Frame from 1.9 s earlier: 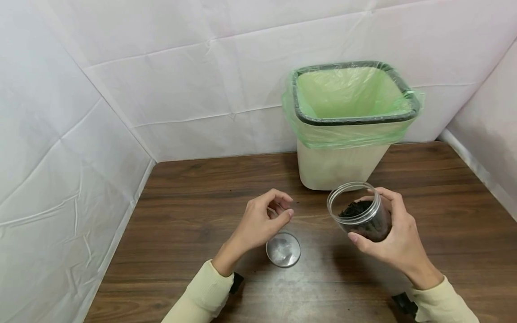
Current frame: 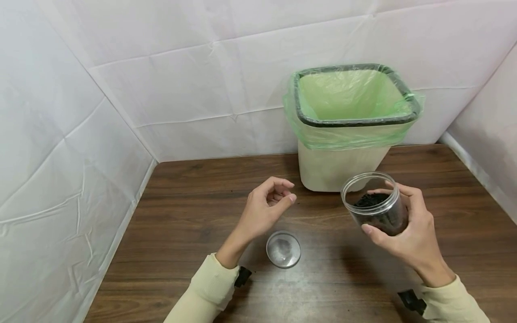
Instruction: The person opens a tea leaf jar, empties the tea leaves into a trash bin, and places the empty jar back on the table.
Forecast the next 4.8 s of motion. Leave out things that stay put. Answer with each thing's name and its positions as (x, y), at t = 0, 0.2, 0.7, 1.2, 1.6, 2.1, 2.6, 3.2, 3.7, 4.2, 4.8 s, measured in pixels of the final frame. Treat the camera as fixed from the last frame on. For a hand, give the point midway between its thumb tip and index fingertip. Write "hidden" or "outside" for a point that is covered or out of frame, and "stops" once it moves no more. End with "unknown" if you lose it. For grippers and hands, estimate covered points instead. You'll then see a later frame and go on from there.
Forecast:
clear plastic tea jar: (376, 205) (377, 203) (381, 199) (383, 196) (385, 194) (386, 192) (389, 188) (391, 182) (395, 177) (396, 172) (400, 165)
left hand: (295, 192) (295, 190) (295, 185) (295, 181) (295, 178) (295, 173) (296, 168) (294, 160) (295, 155) (293, 147) (291, 138)
right hand: (375, 204) (376, 202) (379, 198) (380, 195) (380, 193) (383, 192) (385, 186) (389, 179) (392, 173) (397, 172) (404, 167)

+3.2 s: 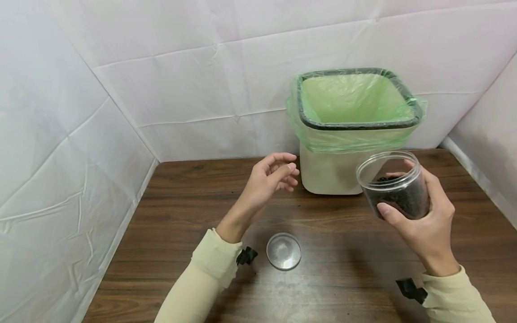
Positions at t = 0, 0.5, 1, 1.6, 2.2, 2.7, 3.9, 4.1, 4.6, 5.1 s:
clear plastic tea jar: (393, 186) (397, 181) (398, 176) (402, 169) (408, 161) (408, 154) (421, 138) (420, 136) (422, 129) (423, 120)
left hand: (296, 162) (297, 157) (296, 149) (294, 140) (293, 134) (292, 130) (294, 118) (293, 117) (296, 114) (298, 113)
right hand: (391, 183) (394, 177) (399, 175) (406, 170) (413, 163) (412, 155) (424, 140) (423, 138) (424, 129) (423, 119)

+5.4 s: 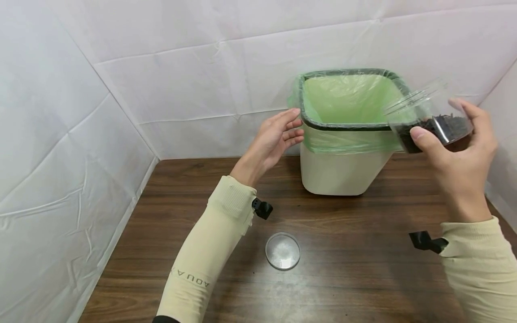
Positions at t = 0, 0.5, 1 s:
clear plastic tea jar: (427, 118) (426, 114) (422, 108)
right hand: (427, 117) (426, 113) (421, 106)

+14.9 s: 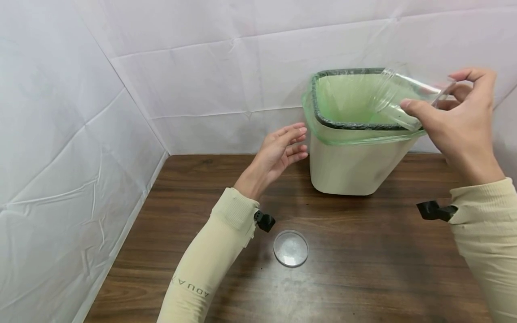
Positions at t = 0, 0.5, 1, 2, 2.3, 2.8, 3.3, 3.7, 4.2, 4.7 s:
clear plastic tea jar: (412, 100) (415, 101) (416, 104) (416, 117) (416, 118) (416, 124) (416, 130) (414, 137) (411, 149) (412, 158)
left hand: (306, 128) (308, 133) (308, 135) (313, 142) (314, 143) (313, 145) (311, 146) (309, 147) (306, 148) (303, 150)
right hand: (422, 95) (429, 97) (431, 103) (426, 117) (421, 114) (414, 121) (413, 130) (416, 138) (410, 147) (407, 155)

